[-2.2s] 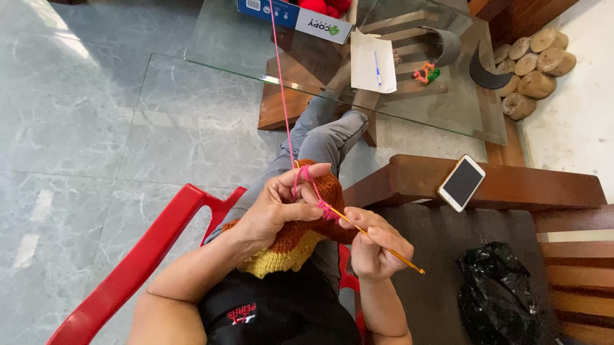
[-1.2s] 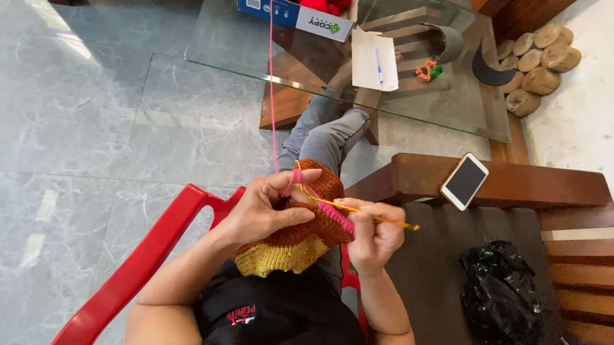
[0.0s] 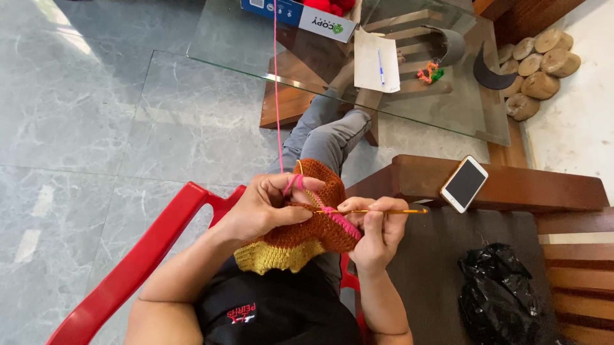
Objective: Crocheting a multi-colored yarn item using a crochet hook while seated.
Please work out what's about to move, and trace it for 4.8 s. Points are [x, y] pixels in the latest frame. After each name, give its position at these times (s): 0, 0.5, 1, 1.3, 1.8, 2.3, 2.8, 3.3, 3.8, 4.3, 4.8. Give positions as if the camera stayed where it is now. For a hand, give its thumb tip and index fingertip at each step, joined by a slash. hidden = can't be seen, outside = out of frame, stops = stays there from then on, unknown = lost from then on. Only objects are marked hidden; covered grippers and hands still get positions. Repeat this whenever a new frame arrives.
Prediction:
orange-gold crochet hook: [363, 211] [330, 223] [363, 217] [367, 212] [367, 237] [369, 225] [370, 226] [374, 221] [344, 223] [385, 230] [382, 217]
pink yarn strand: [278, 120] [287, 120] [288, 119] [290, 121] [266, 123] [284, 116] [294, 116] [293, 118] [300, 117] [286, 122] [286, 122]
left hand: [311, 217]/[319, 183] [320, 211]/[320, 161] [324, 218]/[327, 188] [319, 229]/[331, 205] [309, 192]/[323, 173] [316, 197]/[325, 153] [318, 223]/[314, 139] [299, 212]/[329, 163] [333, 221]/[328, 157] [323, 213]/[332, 176] [316, 198]/[321, 188]
right hand: [376, 209]/[379, 209] [326, 227]/[321, 231] [364, 213]/[367, 217] [376, 209]/[371, 210] [374, 235]/[368, 232] [379, 222]/[370, 223] [379, 225]/[373, 226] [384, 221]/[377, 222] [339, 229]/[343, 229] [387, 231]/[384, 231] [384, 213]/[388, 215]

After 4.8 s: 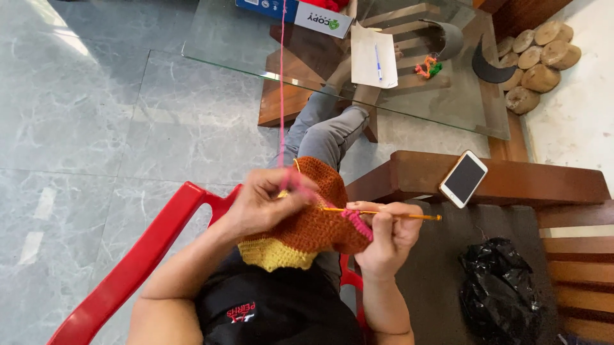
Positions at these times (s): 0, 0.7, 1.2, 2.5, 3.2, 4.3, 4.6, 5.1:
orange-gold crochet hook: [380, 214] [380, 222] [348, 228] [377, 208] [379, 209] [266, 67] [312, 157] [346, 178]
rust and yellow crocheted piece: [303, 222] [303, 222] [295, 222] [291, 231] [290, 231] [278, 140] [320, 186] [308, 185]
pink yarn strand: [282, 120] [271, 119] [293, 117] [288, 116] [290, 118] [213, 33] [237, 105] [274, 114]
left hand: [314, 196]/[319, 186] [297, 197]/[292, 220] [340, 222]/[320, 153] [332, 219]/[338, 174] [323, 218]/[334, 185] [198, 77]/[201, 83] [288, 162]/[289, 164] [313, 183]/[315, 181]
right hand: [382, 210]/[387, 212] [387, 221]/[386, 218] [341, 228]/[354, 231] [383, 209]/[381, 207] [386, 209]/[385, 207] [381, 147]/[370, 141] [373, 185]/[374, 183] [334, 175]/[323, 166]

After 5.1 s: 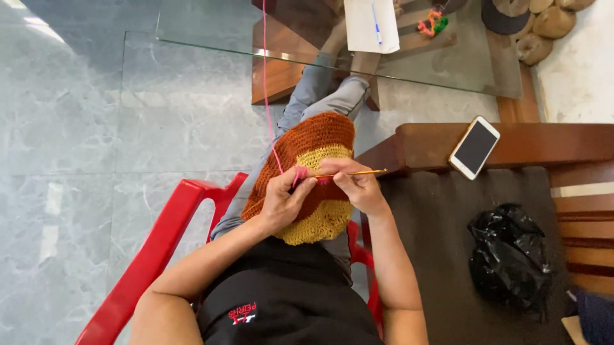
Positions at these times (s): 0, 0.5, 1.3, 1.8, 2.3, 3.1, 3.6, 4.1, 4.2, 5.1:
orange-gold crochet hook: [349, 173] [367, 186] [401, 206] [380, 206] [381, 197] [359, 231] [389, 219] [356, 210] [354, 211] [380, 223]
rust and yellow crocheted piece: [309, 182] [318, 191] [326, 204] [312, 205] [310, 212] [309, 214] [307, 216] [311, 210] [311, 209] [308, 219]
pink yarn strand: [267, 105] [270, 115] [293, 99] [282, 98] [281, 105] [281, 106] [268, 109] [264, 105] [258, 104] [270, 107]
left hand: [314, 179]/[316, 177] [305, 184]/[309, 183] [341, 220]/[308, 127] [330, 198]/[308, 132] [325, 207]/[322, 150] [328, 209]/[321, 156] [325, 204]/[319, 165] [328, 198]/[303, 138] [325, 196]/[300, 136] [340, 215]/[333, 163]
right hand: [337, 171]/[324, 161] [349, 186]/[343, 185] [377, 205]/[372, 196] [356, 197]/[354, 186] [382, 195]/[365, 194] [334, 227]/[334, 212] [383, 224]/[367, 212] [342, 213]/[341, 199] [338, 209]/[335, 198] [371, 217]/[365, 218]

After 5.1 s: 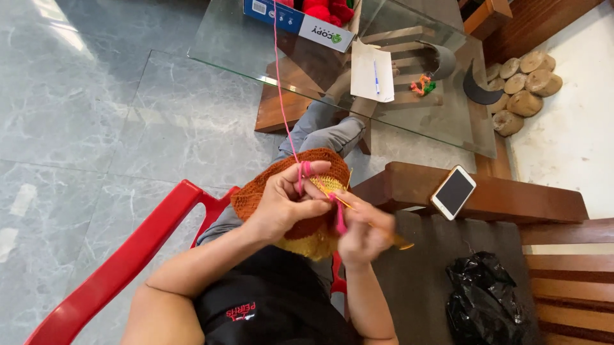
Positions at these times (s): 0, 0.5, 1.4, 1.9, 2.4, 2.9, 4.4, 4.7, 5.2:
orange-gold crochet hook: [366, 218] [348, 217] [365, 229] [369, 234] [382, 230] [367, 213] [371, 201] [376, 206] [365, 230]
left hand: [332, 211]/[330, 165] [342, 212]/[336, 155] [329, 220]/[334, 169] [324, 209]/[327, 171] [325, 216]/[332, 183] [333, 218]/[341, 172] [323, 208]/[326, 161] [321, 206]/[324, 168] [322, 196]/[322, 164]
right hand: [359, 210]/[354, 213] [337, 217]/[342, 210] [361, 231]/[357, 223] [368, 239]/[365, 224] [395, 237]/[380, 226] [367, 211]/[361, 207] [382, 198]/[369, 200] [386, 205]/[373, 207] [355, 219]/[352, 214]

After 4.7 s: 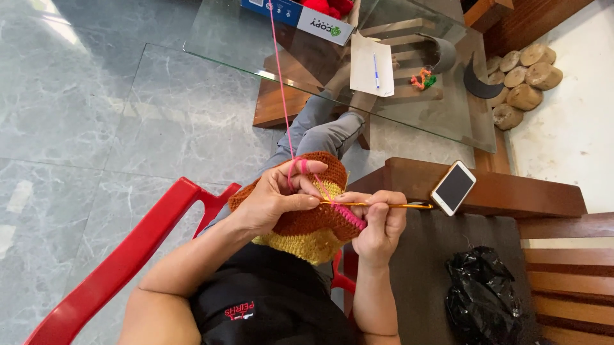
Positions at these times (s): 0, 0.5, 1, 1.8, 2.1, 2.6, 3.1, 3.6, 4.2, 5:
orange-gold crochet hook: [376, 204] [366, 229] [342, 215] [375, 221] [354, 206] [376, 213] [360, 223] [353, 223] [339, 217] [378, 225]
pink yarn strand: [286, 111] [280, 113] [278, 108] [273, 109] [288, 109] [258, 113] [293, 109] [287, 110] [284, 114] [283, 118]
left hand: [321, 204]/[323, 165] [322, 194]/[321, 161] [308, 189]/[309, 156] [311, 197]/[310, 171] [325, 206]/[323, 154] [303, 181]/[294, 192] [332, 207]/[321, 145] [318, 206]/[319, 154] [331, 209]/[327, 160] [316, 226]/[329, 197]
right hand: [387, 203]/[374, 205] [355, 218]/[352, 212] [334, 225]/[333, 211] [379, 227]/[376, 221] [353, 205]/[352, 203] [380, 209]/[380, 209] [356, 214]/[349, 220] [344, 221]/[344, 217] [332, 218]/[335, 221] [390, 227]/[386, 224]

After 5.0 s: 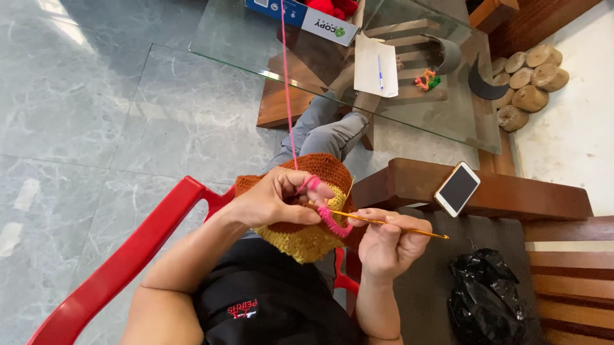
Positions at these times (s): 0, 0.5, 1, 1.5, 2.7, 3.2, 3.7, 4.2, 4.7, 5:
orange-gold crochet hook: [382, 223] [378, 208] [368, 199] [368, 201] [373, 218] [362, 227] [362, 215] [344, 211] [378, 223] [359, 204]
pink yarn strand: [289, 117] [289, 116] [282, 106] [293, 106] [289, 111] [289, 110] [306, 114] [308, 111] [296, 115] [301, 116]
left hand: [321, 224]/[333, 195] [326, 217]/[330, 198] [316, 200]/[313, 131] [303, 216]/[320, 136] [319, 202]/[317, 153] [315, 205]/[319, 161] [331, 212]/[332, 173] [328, 203]/[324, 155] [315, 209]/[324, 179] [328, 217]/[335, 179]
right hand: [395, 226]/[390, 222] [391, 206]/[385, 204] [372, 196]/[375, 202] [373, 196]/[379, 197] [368, 206]/[372, 220] [360, 223]/[365, 224] [358, 210]/[364, 220] [341, 213]/[351, 214] [386, 222]/[389, 225] [367, 204]/[371, 206]

